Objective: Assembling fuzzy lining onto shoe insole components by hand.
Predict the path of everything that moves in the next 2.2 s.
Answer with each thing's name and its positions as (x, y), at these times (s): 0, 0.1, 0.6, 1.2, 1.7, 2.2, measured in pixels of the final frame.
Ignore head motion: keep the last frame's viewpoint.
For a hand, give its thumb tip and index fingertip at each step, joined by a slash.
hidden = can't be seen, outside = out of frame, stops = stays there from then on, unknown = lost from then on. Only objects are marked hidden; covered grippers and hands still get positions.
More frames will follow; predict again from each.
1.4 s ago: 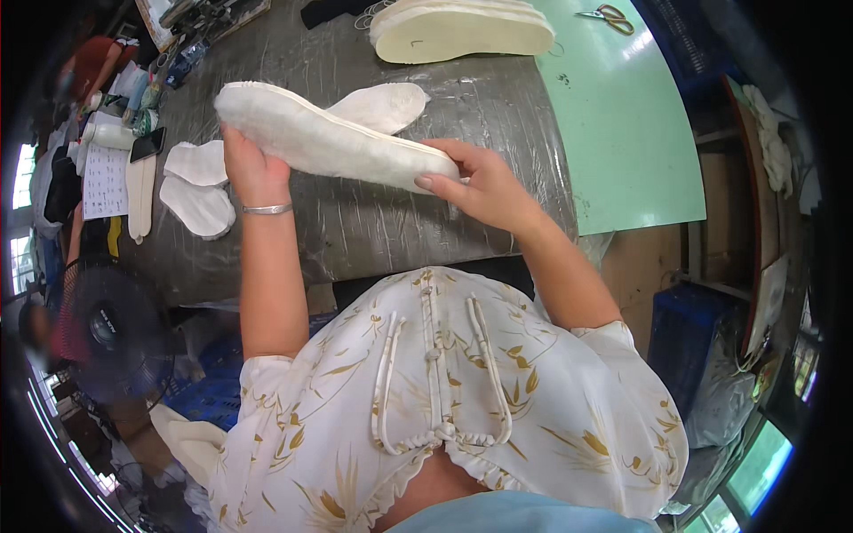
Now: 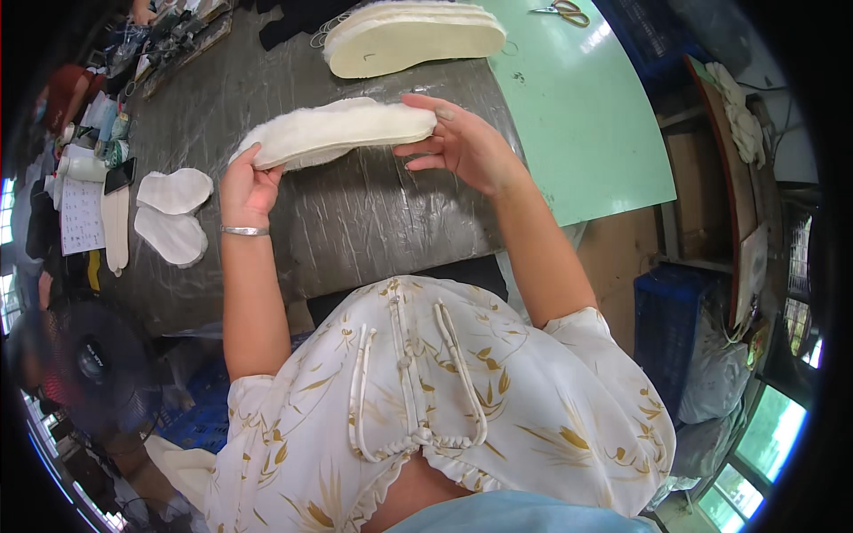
cream insole with white fuzzy lining: (339, 131) (340, 129) (338, 129) (378, 135) (428, 58) (415, 49)
left hand: (256, 143)/(262, 136) (259, 141)/(263, 134) (257, 138)/(261, 128) (298, 137)/(299, 122) (320, 167)/(297, 135) (297, 179)/(271, 139)
right hand: (439, 108)/(406, 101) (432, 115)/(408, 104) (418, 126)/(408, 104) (463, 154)/(453, 120) (497, 62)/(512, 48) (412, 54)/(421, 46)

